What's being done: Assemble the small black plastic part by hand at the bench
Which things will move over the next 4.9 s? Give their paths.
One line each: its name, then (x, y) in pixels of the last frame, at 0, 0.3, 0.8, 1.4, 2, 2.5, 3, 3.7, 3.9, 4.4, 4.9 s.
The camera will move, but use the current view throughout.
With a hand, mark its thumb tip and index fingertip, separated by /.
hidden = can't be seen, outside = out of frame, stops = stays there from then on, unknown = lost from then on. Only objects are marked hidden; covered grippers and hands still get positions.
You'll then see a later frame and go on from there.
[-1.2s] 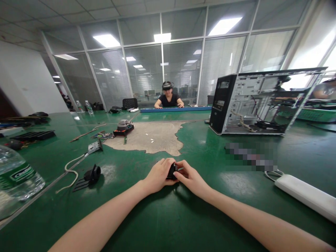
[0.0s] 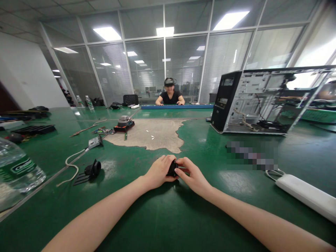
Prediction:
black plastic ring nut: (175, 169) (175, 168) (176, 168) (176, 168) (176, 168) (183, 165) (176, 168) stops
right hand: (177, 171)/(176, 166) (176, 171)/(176, 164) (177, 173)/(176, 165) (176, 172)/(176, 166) (177, 171)/(178, 166) (182, 169)/(183, 161) (174, 171)/(175, 166) stops

